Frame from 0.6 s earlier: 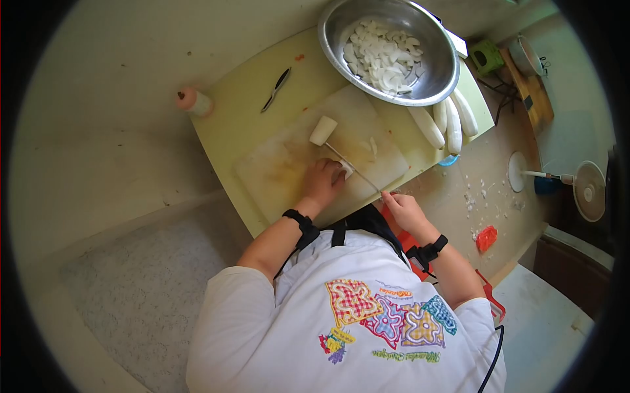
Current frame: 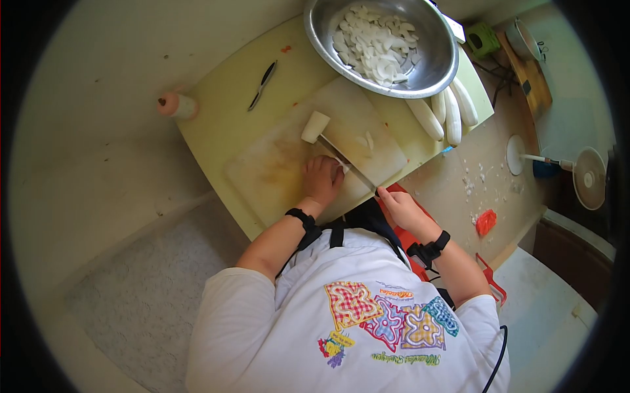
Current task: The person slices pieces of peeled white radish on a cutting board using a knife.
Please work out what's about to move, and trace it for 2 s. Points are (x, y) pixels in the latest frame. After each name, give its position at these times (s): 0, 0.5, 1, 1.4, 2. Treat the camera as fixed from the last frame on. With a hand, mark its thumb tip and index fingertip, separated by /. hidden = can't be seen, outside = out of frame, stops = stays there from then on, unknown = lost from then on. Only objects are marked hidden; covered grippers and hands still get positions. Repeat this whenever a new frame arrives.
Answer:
right hand: (380, 188)/(389, 210) (391, 196)/(400, 219) (381, 189)/(389, 211) (378, 192)/(388, 213) (385, 192)/(391, 212)

